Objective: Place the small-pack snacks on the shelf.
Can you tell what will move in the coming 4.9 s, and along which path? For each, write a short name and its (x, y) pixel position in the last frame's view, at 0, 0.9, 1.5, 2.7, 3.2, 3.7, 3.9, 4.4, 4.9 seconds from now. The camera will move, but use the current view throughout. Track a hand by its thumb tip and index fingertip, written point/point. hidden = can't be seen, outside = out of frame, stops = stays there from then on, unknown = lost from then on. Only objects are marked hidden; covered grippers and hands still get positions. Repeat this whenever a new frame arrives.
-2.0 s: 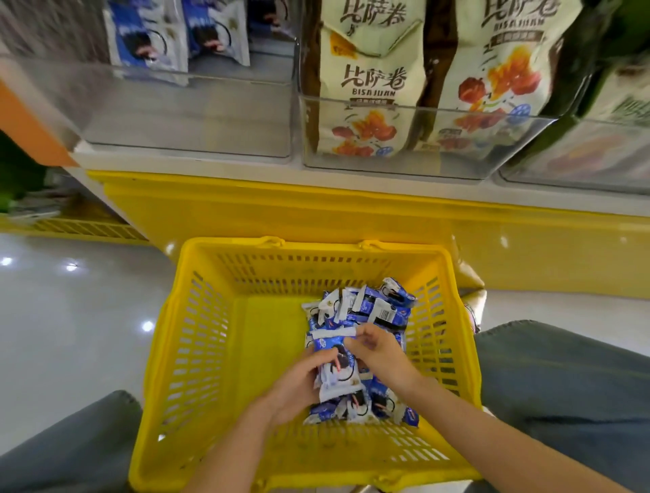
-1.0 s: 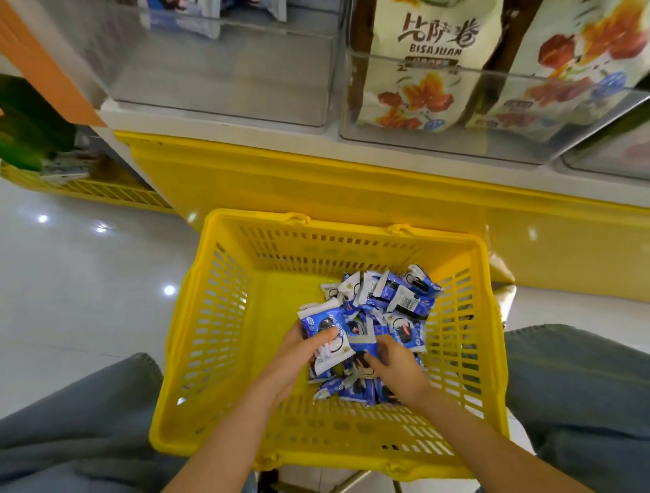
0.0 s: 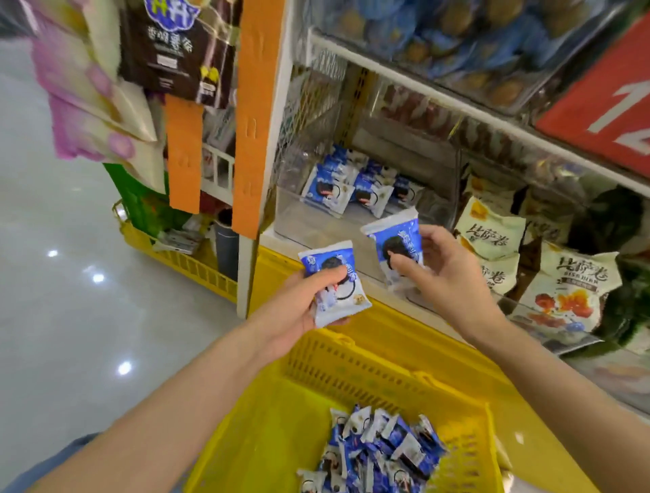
blue and white cookie packet: (336, 283) (306, 212) (297, 207) (299, 206) (297, 200) (305, 204) (311, 210) (386, 173) (360, 202)
blue and white cookie packet: (396, 247) (410, 201) (398, 199) (405, 196) (400, 202) stops
left hand: (347, 274)/(353, 275) (314, 200)/(310, 199) (300, 197)/(306, 195) (300, 199)/(297, 189) (299, 196)/(294, 187) (312, 207)/(307, 190) (311, 213)/(310, 193) (323, 185)/(323, 163) (323, 202)/(329, 202)
right hand: (390, 256)/(397, 231) (401, 200)/(411, 188) (395, 182)/(403, 169) (403, 195)/(410, 183) (400, 201)/(404, 187) (363, 175)/(368, 167) (323, 194)/(318, 196) (387, 173)/(398, 159) (362, 202)/(364, 189)

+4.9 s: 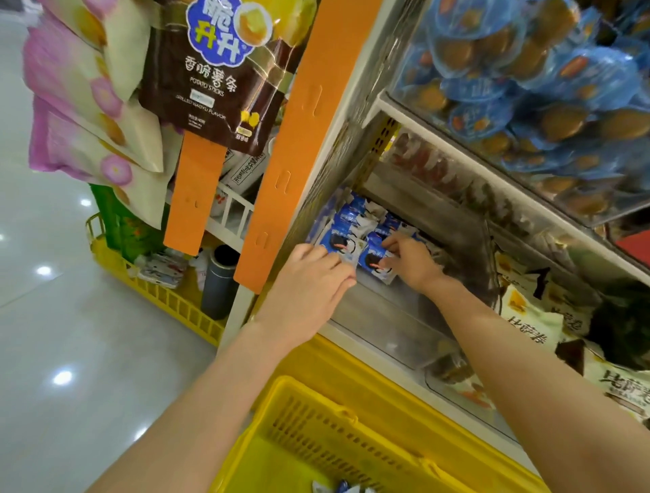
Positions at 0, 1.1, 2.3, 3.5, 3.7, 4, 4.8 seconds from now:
blue and white cookie packet: hidden hidden outside (360, 437) (356, 425) (380, 366) (417, 265)
blue and white cookie packet: hidden hidden outside (333, 470) (335, 438) (333, 376) (331, 291)
left hand: (355, 276)/(358, 273) (385, 374)/(387, 347) outside (351, 456)/(350, 445) (359, 436)/(354, 427) (358, 382)/(340, 353) (346, 294)/(330, 270)
right hand: (380, 262)/(381, 246) (426, 438)/(426, 404) outside outside/(378, 463) (388, 472)/(382, 426) (391, 393)/(390, 377) (415, 278)/(425, 262)

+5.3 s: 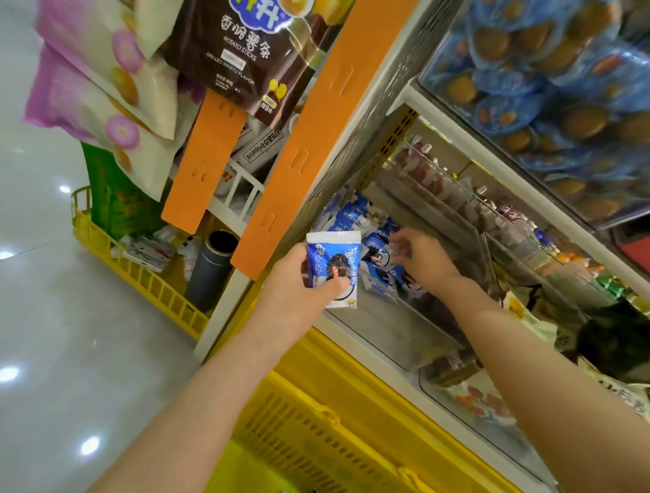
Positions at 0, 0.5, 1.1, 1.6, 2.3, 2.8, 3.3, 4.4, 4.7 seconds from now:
blue and white cookie packet: (379, 251) (369, 253) (376, 258) (366, 264) stops
blue and white cookie packet: (333, 268) (330, 262) (348, 272) (455, 254) (405, 282) (405, 290) (401, 280) (398, 302) (398, 302)
left hand: (347, 273)/(333, 245) (343, 269)/(328, 243) (352, 277)/(347, 259) (387, 276)/(387, 246) (384, 272)/(368, 281) (384, 273)/(379, 271) (384, 272)/(377, 273) (359, 489)/(361, 466) outside
right hand: (392, 260)/(390, 238) (364, 269)/(376, 251) (378, 233)/(380, 230) (438, 258)/(449, 234) (405, 290)/(409, 277) (390, 268)/(406, 275) (401, 272)/(402, 258) outside outside

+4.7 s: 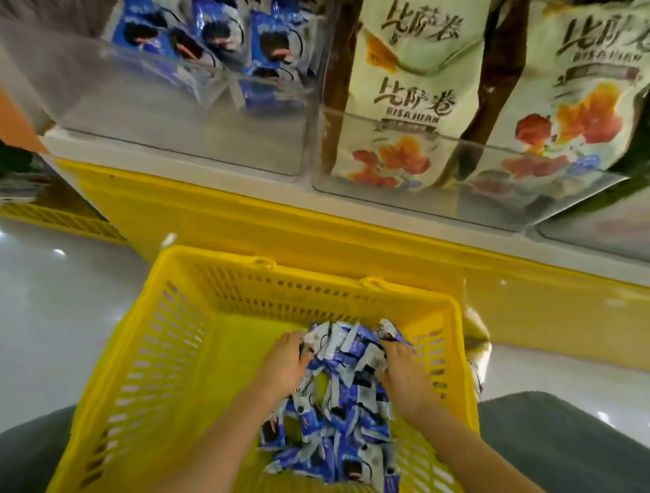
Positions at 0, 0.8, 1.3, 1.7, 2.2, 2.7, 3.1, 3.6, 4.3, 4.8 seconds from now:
blue and white cookie packet: (191, 58) (191, 58) (191, 58) (191, 58) (191, 58) (191, 58) (191, 58) (191, 58) (194, 32) (174, 23)
blue and white cookie packet: hidden (309, 362) (283, 409) (233, 384) (219, 395) (199, 382) (56, 360) outside outside outside
blue and white cookie packet: hidden (349, 350) (299, 394) (255, 380) (237, 397) (217, 387) (82, 358) outside outside outside
blue and white cookie packet: hidden hidden hidden (298, 457) (285, 435) (254, 404) (141, 337) (27, 147) (13, 81) outside
left hand: (311, 347)/(304, 330) (309, 348)/(303, 347) (308, 379)/(301, 371) (265, 370)/(255, 361) (248, 389)/(227, 369) (236, 382)/(219, 358) (127, 346)/(151, 301) outside outside outside
right hand: (375, 361)/(382, 330) (350, 350)/(361, 340) (323, 394)/(303, 380) (307, 458)/(298, 428) (288, 419)/(290, 423) (222, 354)/(243, 379) (144, 312)/(150, 297) outside (210, 73)/(215, 14) (188, 12)/outside

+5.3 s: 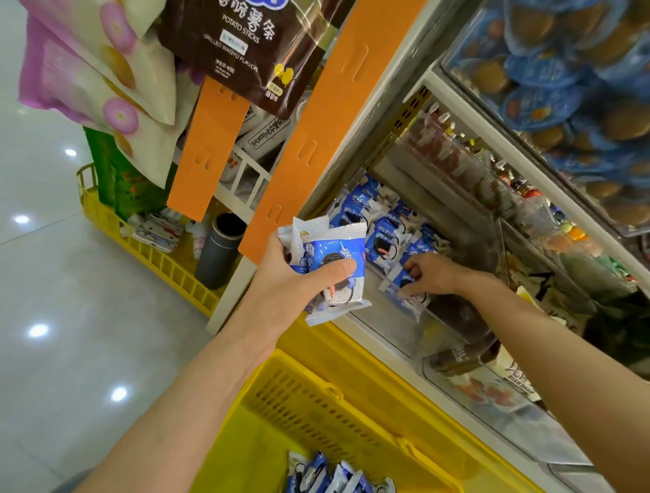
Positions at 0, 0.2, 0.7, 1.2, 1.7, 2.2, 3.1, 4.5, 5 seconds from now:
blue and white cookie packet: (405, 288) (410, 276) (416, 273) (424, 275) stops
blue and white cookie packet: (288, 244) (286, 243) (296, 247) (279, 250) (273, 235) (274, 240) (299, 254) (330, 273) (360, 271)
blue and white cookie packet: (308, 240) (303, 239) (312, 243) (300, 248) (304, 257) (305, 261) (334, 285) (385, 254) (383, 258)
blue and white cookie packet: (336, 272) (333, 270) (342, 276) (329, 268) (387, 207) (344, 230) stops
left hand: (348, 264)/(322, 233) (348, 260)/(319, 232) (354, 270)/(329, 240) (339, 255)/(308, 232) (327, 253)/(294, 221) (328, 257)/(303, 230) (337, 256)/(325, 237) (342, 257)/(335, 242) (363, 282)/(361, 250)
right hand: (397, 293)/(401, 269) (401, 286)/(413, 272) (411, 269)/(418, 235) (324, 284)/(322, 256) (388, 213)/(398, 198) (346, 233)/(353, 216) (328, 293)/(334, 270) (382, 257)/(390, 240) (402, 244)/(396, 236)

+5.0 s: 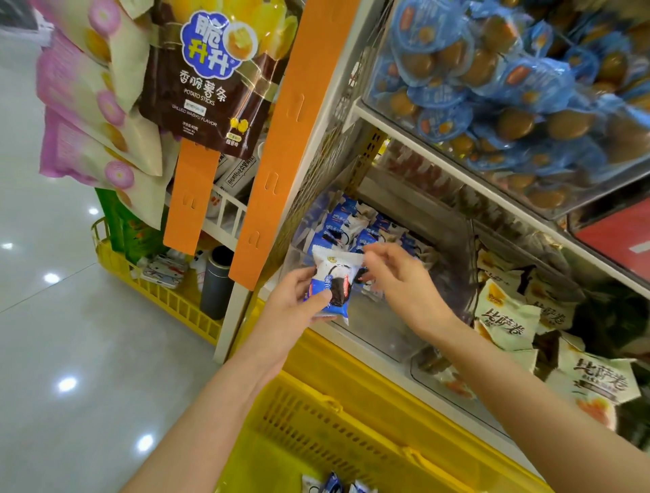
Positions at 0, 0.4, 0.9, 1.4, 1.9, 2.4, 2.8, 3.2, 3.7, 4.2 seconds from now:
blue and white cookie packet: (334, 282) (371, 326) (422, 267) (400, 291) stops
left hand: (331, 289)/(327, 261) (376, 318)/(370, 300) (370, 272)/(366, 253) (365, 280)/(355, 285) (363, 300)/(370, 278) (352, 479)/(352, 462) outside outside outside outside
right hand: (363, 251)/(360, 246) (371, 340)/(373, 293) (420, 266)/(426, 246) (396, 290)/(396, 274) (396, 353)/(401, 309) outside/(385, 490) outside outside outside outside

